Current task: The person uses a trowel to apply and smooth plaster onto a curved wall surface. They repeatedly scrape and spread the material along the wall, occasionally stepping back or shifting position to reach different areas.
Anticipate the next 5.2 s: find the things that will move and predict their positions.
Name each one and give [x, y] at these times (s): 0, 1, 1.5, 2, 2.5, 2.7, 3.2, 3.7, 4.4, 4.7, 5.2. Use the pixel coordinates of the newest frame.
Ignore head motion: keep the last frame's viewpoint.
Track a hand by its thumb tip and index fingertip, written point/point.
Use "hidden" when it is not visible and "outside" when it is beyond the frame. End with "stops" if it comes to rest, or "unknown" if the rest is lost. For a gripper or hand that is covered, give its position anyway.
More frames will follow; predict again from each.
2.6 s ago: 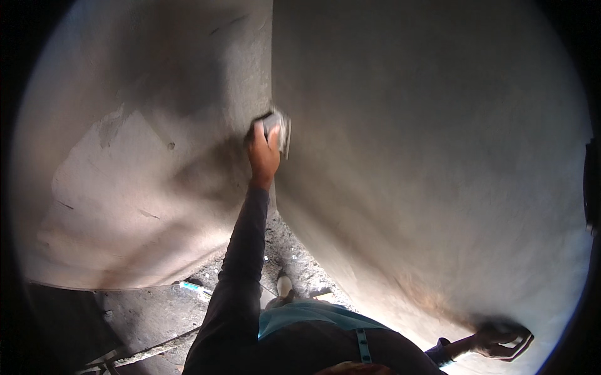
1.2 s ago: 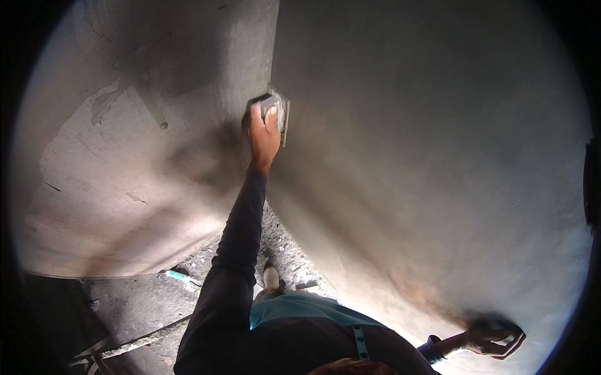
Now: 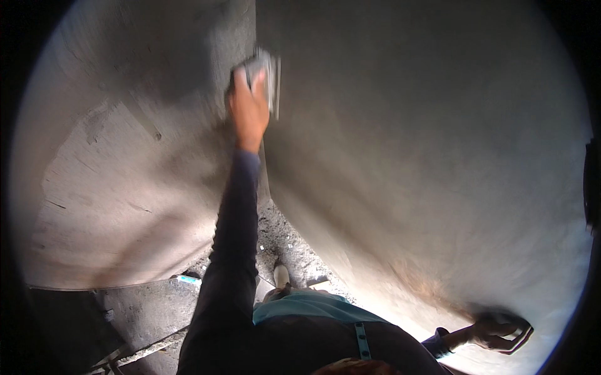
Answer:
rectangular plastering trowel: [265, 81] [264, 102] outside [276, 36] [288, 98] [362, 108] [322, 37] outside [347, 57] outside hidden
left hand: [259, 76]/[249, 75] [259, 97]/[250, 93] outside [266, 24]/[248, 26] [288, 93]/[279, 91] [346, 106]/[323, 91] [322, 26]/[298, 21] outside [344, 28]/[318, 13] unknown

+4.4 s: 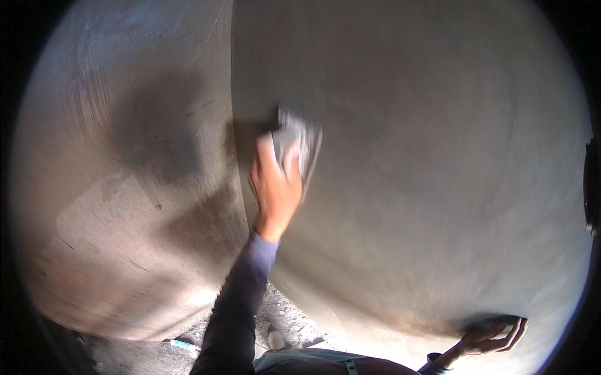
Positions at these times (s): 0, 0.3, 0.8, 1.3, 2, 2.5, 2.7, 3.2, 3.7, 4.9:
rectangular plastering trowel: [299, 148] [262, 23] [277, 10] [293, 44] [380, 248] [409, 249] [382, 305] [344, 263] [420, 245] [305, 250]
small dark gray sponge: [502, 329] [499, 329] [497, 329] [503, 326] [529, 340] [528, 343] [526, 341] [522, 338] [522, 337] [508, 325]
left hand: [294, 127]/[277, 116] [256, 6]/[233, 8] [276, 16]/[254, 17] outside [384, 253]/[363, 244] [409, 260]/[389, 262] [389, 309]/[371, 304] [355, 265]/[338, 265] [414, 253]/[393, 257] [304, 249]/[299, 252]
right hand: [508, 327]/[523, 321] [506, 325]/[521, 318] [504, 326]/[520, 321] [505, 330]/[524, 322] [532, 344]/[548, 331] [528, 344]/[544, 331] [525, 340]/[541, 325] [522, 337]/[538, 326] [519, 339]/[537, 327] [502, 323]/[516, 309]

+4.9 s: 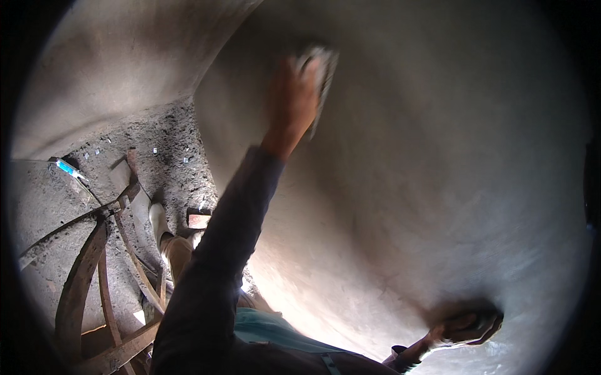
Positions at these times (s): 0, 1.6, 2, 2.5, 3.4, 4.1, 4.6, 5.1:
rectangular plastering trowel: [317, 82] [399, 68] [444, 73] [410, 94] [300, 129] [284, 63] [280, 41] [290, 25]
small dark gray sponge: [478, 322] [484, 320] [484, 316] [485, 316] [481, 294] [480, 293] [481, 294] hidden
left hand: [322, 79]/[303, 80] [412, 114]/[379, 104] [436, 87]/[412, 67] [411, 83]/[390, 60] [299, 123]/[278, 112] [282, 68]/[265, 74] [279, 37]/[265, 43] [283, 16]/[267, 15]
right hand: [477, 317]/[487, 311] [481, 314]/[497, 308] [479, 312]/[495, 306] [482, 312]/[500, 306] [458, 265]/[477, 258] [464, 256]/[487, 253] [468, 251]/[492, 250] [469, 242]/[494, 245]

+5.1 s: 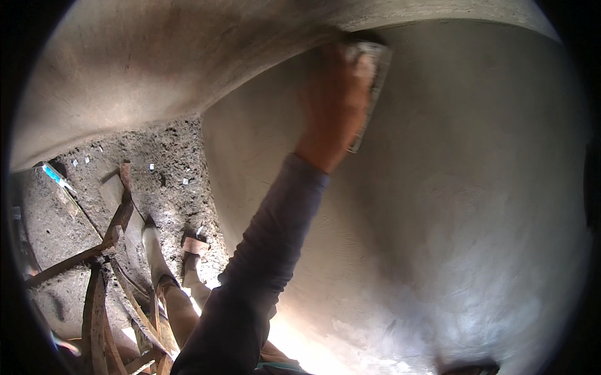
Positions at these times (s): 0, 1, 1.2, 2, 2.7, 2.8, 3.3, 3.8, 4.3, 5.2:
rectangular plastering trowel: [369, 86] [255, 120] [372, 159] [287, 111] [249, 130] [251, 132] [244, 120] [245, 143] [262, 173] [291, 248]
left hand: [366, 71]/[338, 56] [251, 101]/[243, 98] [354, 135]/[326, 124] [286, 96]/[271, 85] [256, 115]/[243, 123] [254, 120]/[242, 127] [244, 102]/[231, 111] [248, 130]/[237, 137] [256, 165]/[245, 170] [290, 239]/[278, 235]
right hand: [476, 340]/[491, 340] [478, 335]/[493, 337] [476, 334]/[493, 338] [474, 334]/[490, 339] [474, 337]/[490, 344] [473, 338]/[489, 344] [475, 342]/[490, 350] [478, 350]/[492, 358] [482, 350]/[496, 358] [484, 353]/[498, 364]

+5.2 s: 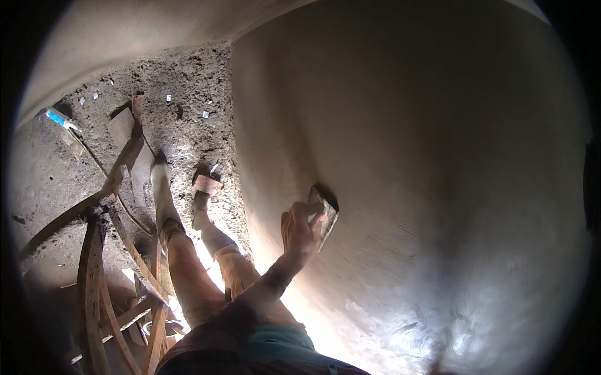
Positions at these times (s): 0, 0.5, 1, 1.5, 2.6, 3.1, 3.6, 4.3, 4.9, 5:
rectangular plastering trowel: [321, 215] [309, 208] [297, 167] [282, 103] [330, 162] [247, 69] [340, 86] [285, 67] [317, 87] [291, 50]
left hand: [322, 204]/[309, 196] [304, 190]/[290, 185] [292, 157]/[278, 154] [274, 87]/[262, 89] [325, 152]/[305, 145] [243, 50]/[236, 52] [332, 73]/[308, 72] [280, 45]/[266, 48] [310, 64]/[290, 62] [289, 33]/[273, 38]

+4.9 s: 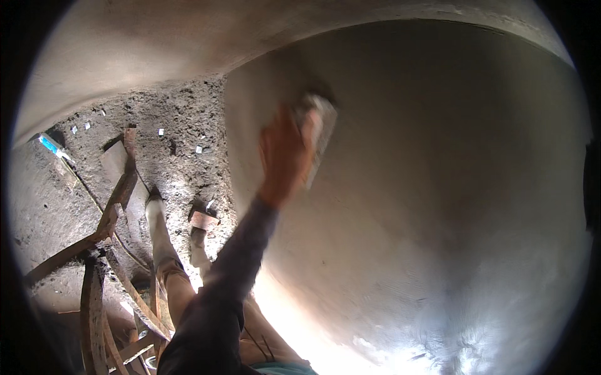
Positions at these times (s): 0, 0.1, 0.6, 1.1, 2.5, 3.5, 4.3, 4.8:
rectangular plastering trowel: [317, 131] [288, 91] [314, 91] [354, 115] [381, 345] [412, 338] [483, 313] [431, 354]
left hand: [310, 108]/[288, 104] [286, 73]/[270, 76] [320, 86]/[299, 84] [359, 108]/[329, 98] [381, 343]/[375, 334] [410, 337]/[407, 328] [515, 312]/[515, 294] [420, 357]/[423, 352]

